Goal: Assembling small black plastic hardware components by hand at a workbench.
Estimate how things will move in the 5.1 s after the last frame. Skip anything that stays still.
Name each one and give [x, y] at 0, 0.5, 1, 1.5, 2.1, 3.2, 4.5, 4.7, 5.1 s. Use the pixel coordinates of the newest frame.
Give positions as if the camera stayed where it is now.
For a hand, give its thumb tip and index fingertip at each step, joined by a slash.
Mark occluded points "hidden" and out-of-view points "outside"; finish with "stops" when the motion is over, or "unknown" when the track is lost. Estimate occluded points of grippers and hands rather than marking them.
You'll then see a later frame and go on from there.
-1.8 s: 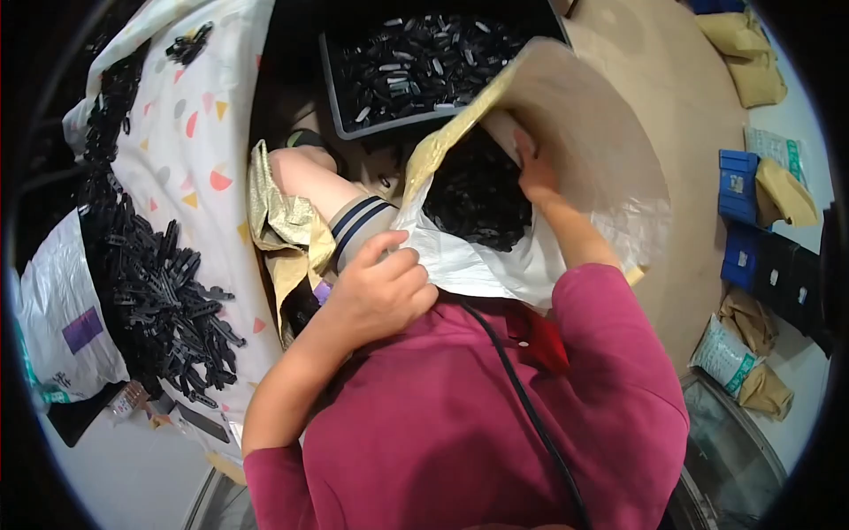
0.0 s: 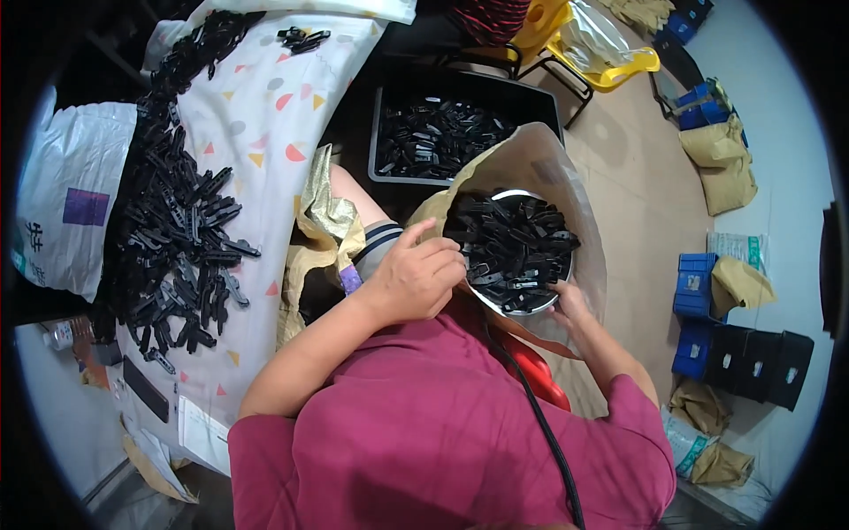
round steel bowl: [515, 252] [559, 257] [558, 231] [281, 127] [178, 95] [498, 204] [502, 253] [531, 252] [546, 248]
large brown paper sack with white lining: [517, 219] [503, 224] [503, 224] [503, 224] [503, 224] [526, 232] [526, 225] [531, 223] [535, 232]
bowlful of black plastic parts: [512, 249] [566, 264] [559, 225] [260, 120] [204, 140] hidden hidden hidden hidden
bowlful of black plastic parts: hidden hidden hidden hidden hidden [496, 236] [507, 242] [538, 247] [564, 253]
left hand: [451, 281]/[455, 278] [525, 210]/[499, 172] [480, 169]/[470, 152] [216, 181]/[185, 185] [271, 160]/[226, 142] [471, 273]/[470, 272] [460, 272]/[454, 276] [481, 268]/[485, 263] [485, 306]/[480, 220]
right hand: [547, 282]/[544, 270] [585, 294]/[584, 276] [610, 254]/[594, 248] [329, 104]/[322, 87] [190, 73]/[172, 55] [517, 220]/[506, 198] [537, 269]/[537, 270] [558, 277]/[556, 274] [574, 284]/[574, 274]

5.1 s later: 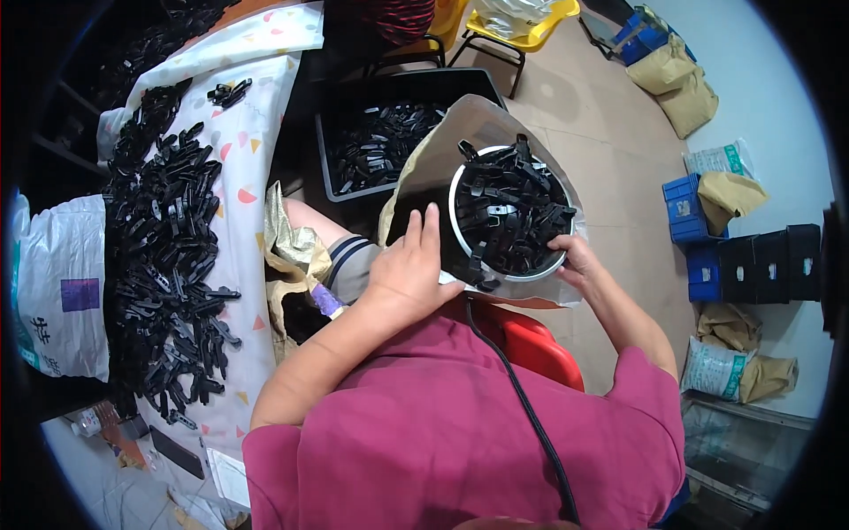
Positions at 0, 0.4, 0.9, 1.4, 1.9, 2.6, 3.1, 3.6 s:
round steel bowl: [511, 215] [523, 205] [417, 144] [144, 180] [112, 171] [520, 20] [446, 203] [447, 261]
large brown paper sack with white lining: [478, 199] [395, 240] [395, 240] [395, 240] [395, 240] [395, 240] [470, 187] [475, 197]
bowlful of black plastic parts: [513, 209] [523, 203] [285, 194] [108, 255] [134, 230] hidden hidden hidden
bowlful of black plastic parts: hidden hidden hidden hidden hidden hidden [437, 214] [439, 251]
left hand: [457, 286]/[426, 206] [460, 287]/[425, 208] [343, 286]/[281, 240] [245, 225]/[195, 206] [232, 213]/[185, 196] [245, 215]/[203, 198] [428, 258]/[435, 246] [415, 292]/[410, 294]
right hand: [549, 241]/[547, 231] [563, 235]/[562, 229] [491, 151]/[474, 147] [148, 160]/[147, 156] [104, 152]/[99, 134] [619, 26]/outside [456, 205]/[460, 190] [457, 268]/[468, 251]

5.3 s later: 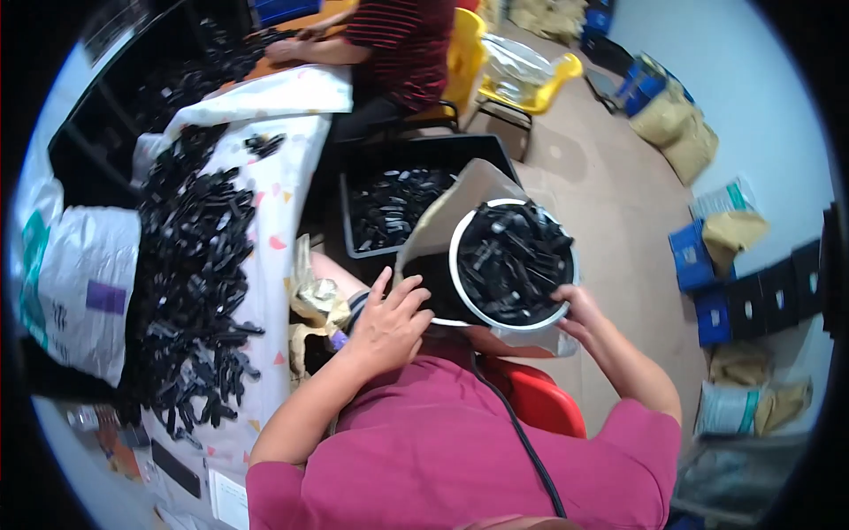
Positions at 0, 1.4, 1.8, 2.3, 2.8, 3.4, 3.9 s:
round steel bowl: [513, 265] [171, 157] [167, 154] [153, 142] [214, 462] [221, 490] [221, 490]
large brown paper sack with white lining: [471, 252] [404, 293] stops
bowlful of black plastic parts: [515, 260] [169, 199] [192, 212] hidden hidden hidden hidden
left hand: [419, 331]/[421, 316] [260, 231]/[213, 218] [291, 235]/[262, 212] [257, 241]/[254, 236] [221, 498]/[212, 492] [230, 418]/[220, 412] [237, 390]/[232, 392]
right hand: [554, 295]/[553, 288] [164, 142]/[162, 132] [176, 137]/[161, 112] [181, 134]/[152, 116] [244, 376]/[191, 334] [213, 265]/[193, 247] [216, 272]/[198, 258]

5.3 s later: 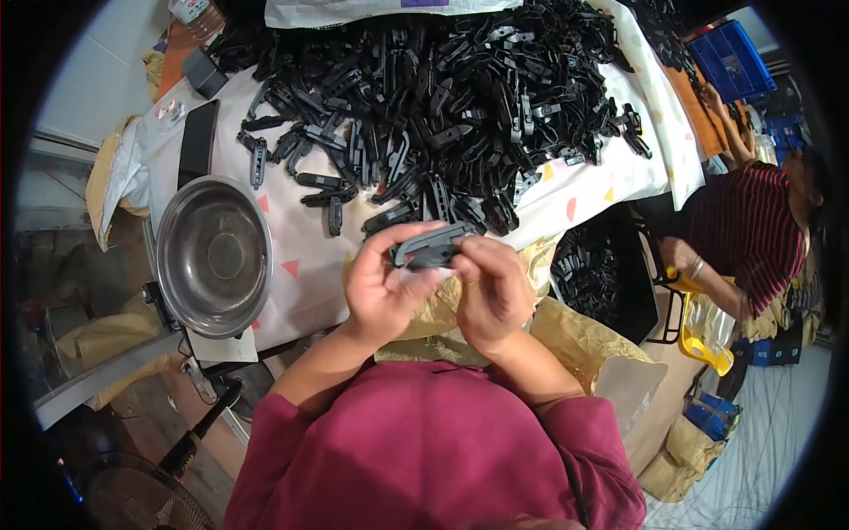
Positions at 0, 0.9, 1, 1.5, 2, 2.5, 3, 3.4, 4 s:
black plastic clip lever: [427, 241] [400, 265] [397, 268] [382, 280] [369, 276] [248, 250] stops
black plastic clip base: [435, 257] [405, 274] [402, 276] [385, 286] [372, 282] [252, 253] stops
black plastic clip lever: hidden [388, 237] [375, 234] [429, 249] [396, 265] [242, 290] stops
black plastic clip base: hidden [506, 202] [513, 212] [431, 265] [403, 281] [246, 295] stops
black plastic clip lever: hidden hidden hidden [388, 216] [388, 216] [388, 216] [414, 229] [430, 249] [402, 252]
black plastic clip base: hidden hidden hidden hidden hidden [489, 213] [417, 259] [429, 264] [407, 262]
left hand: [429, 275]/[419, 225] [393, 236]/[386, 225] [394, 232]/[385, 223] [433, 284]/[414, 243] [397, 295]/[389, 258] [372, 229]/[369, 217] [406, 232]/[407, 193] [405, 283]/[425, 231] [393, 260]/[391, 224]
right hand: [458, 257]/[469, 236] [505, 207]/[510, 188] [509, 215]/[509, 197] [444, 281]/[449, 263] [418, 298]/[434, 256] [490, 222]/[499, 200] [443, 279]/[436, 263] [447, 275]/[454, 252] [415, 276]/[430, 249]

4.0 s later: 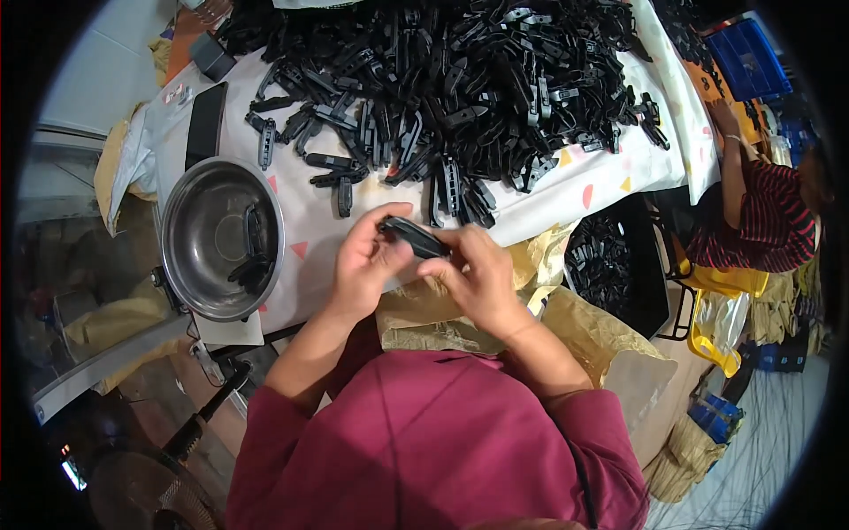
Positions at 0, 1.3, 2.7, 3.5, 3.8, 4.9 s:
crumpled gold woven bag: [438, 311] [438, 311] [481, 276] [456, 299] stops
black plastic clip lever: [414, 235] [395, 261] [347, 320] [399, 335] [395, 329] hidden
black plastic clip base: [419, 245] [399, 264] [351, 326] [403, 338] [399, 332] hidden
black plastic clip lever: hidden [452, 209] [372, 267] [453, 284] [448, 275] [391, 309]
black plastic clip base: hidden [415, 286] hidden [466, 314] [454, 294] [395, 317]
left hand: [404, 242]/[403, 205] [427, 207]/[445, 206] [351, 276]/[363, 268] [428, 289]/[447, 283] [421, 279]/[438, 275] [394, 332]/[387, 303]
right hand: [426, 259]/[443, 232] [470, 234]/[473, 222] [450, 304]/[449, 284] [466, 328]/[468, 301] [459, 301]/[467, 300] [407, 328]/[419, 289]

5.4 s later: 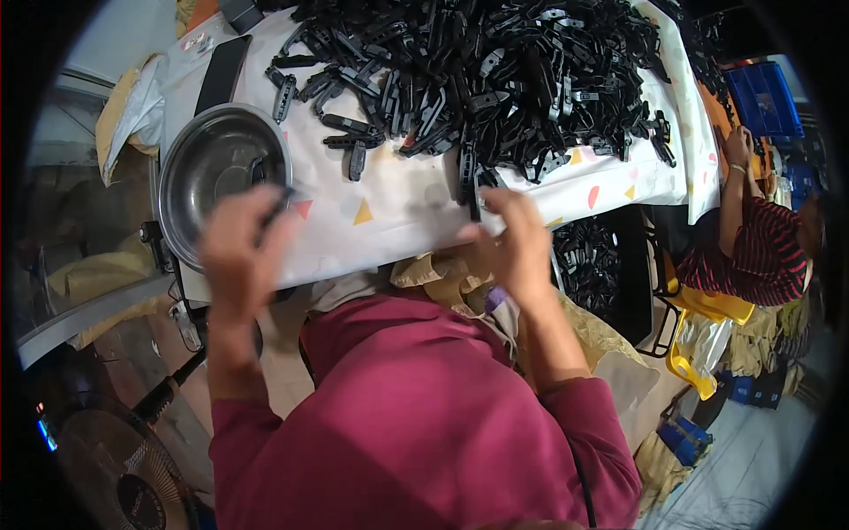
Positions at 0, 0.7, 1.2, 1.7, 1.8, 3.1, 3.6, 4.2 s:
black plastic clip lever: hidden [471, 196] [463, 227] [397, 178] [440, 177] [390, 230] [409, 203] [430, 171]
black plastic clip base: hidden [501, 208] [458, 242] [400, 186] [399, 190] [392, 235] [411, 208] [432, 177]
black plastic clip lever: hidden hidden hidden hidden hidden [439, 222] [471, 182] [438, 213]
black plastic clip base: hidden hidden hidden hidden [496, 137] [444, 235] [472, 186] [442, 219]
black plastic clip lever: hidden hidden hidden hidden hidden [504, 180] [504, 180] [470, 175]
black plastic clip base: hidden hidden hidden hidden hidden hidden [508, 168] [529, 209]
left hand: [302, 233]/[289, 207] [466, 205]/[455, 204] [457, 246]/[443, 217] [407, 179]/[410, 160] [438, 174]/[439, 159] [439, 247]/[436, 211] [481, 184]/[488, 167] [483, 189]/[472, 169]
right hand: [459, 239]/[475, 199] [524, 221]/[518, 200] [474, 257]/[482, 248] [472, 180]/[498, 161] [485, 141]/[512, 127] [451, 245]/[474, 206] [521, 181]/[523, 167] [545, 218]/[544, 193]

